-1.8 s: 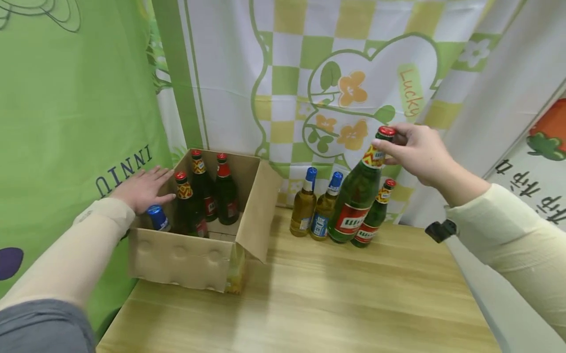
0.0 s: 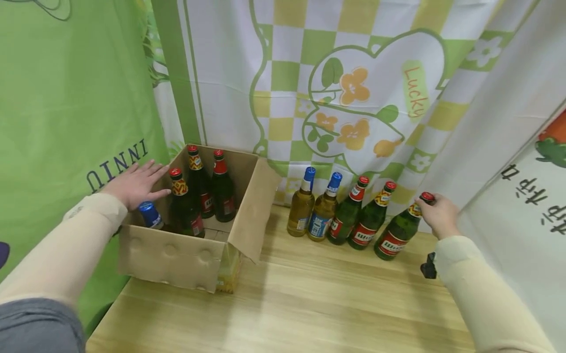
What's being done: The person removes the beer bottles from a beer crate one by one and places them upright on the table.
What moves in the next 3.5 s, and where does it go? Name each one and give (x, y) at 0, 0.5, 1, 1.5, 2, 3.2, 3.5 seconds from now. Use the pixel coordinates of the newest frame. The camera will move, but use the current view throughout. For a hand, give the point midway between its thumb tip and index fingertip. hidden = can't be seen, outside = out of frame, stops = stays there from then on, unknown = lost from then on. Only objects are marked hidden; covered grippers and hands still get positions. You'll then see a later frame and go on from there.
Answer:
green beer bottle with yellow neck label: (400, 230) (394, 226) (384, 223) stops
green beer bottle with red neck label: (223, 189) (223, 189) (223, 189) (223, 189) (207, 191) (198, 189) (181, 146)

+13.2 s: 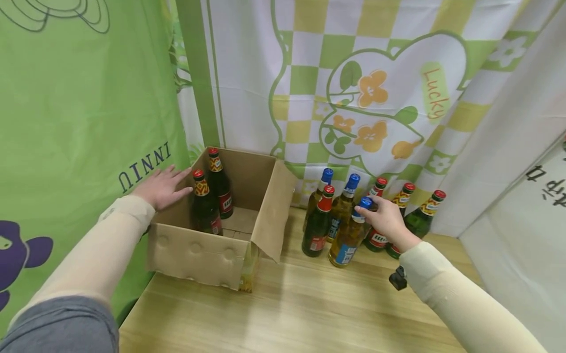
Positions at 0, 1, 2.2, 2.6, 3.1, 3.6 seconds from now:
clear beer bottle with blue cap: (349, 236) (344, 231) (309, 216) stops
right hand: (365, 201) (357, 198) (258, 147) (206, 160) (205, 182) (206, 165)

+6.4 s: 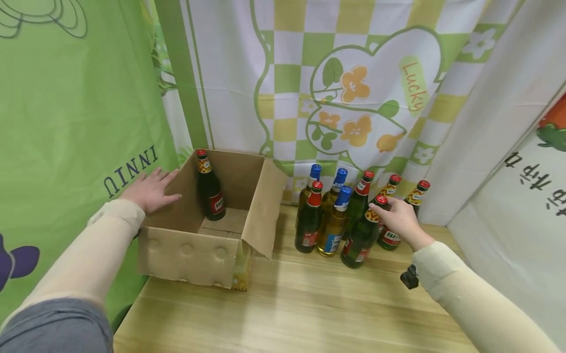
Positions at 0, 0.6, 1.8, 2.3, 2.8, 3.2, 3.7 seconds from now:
green beer bottle with yellow neck label: (363, 235) (357, 229) (327, 209) stops
green beer bottle with yellow neck label: (210, 187) (210, 187) (210, 187) (207, 188) (207, 193) (207, 197) (207, 202)
right hand: (378, 203) (372, 198) (234, 125) (208, 149) unknown

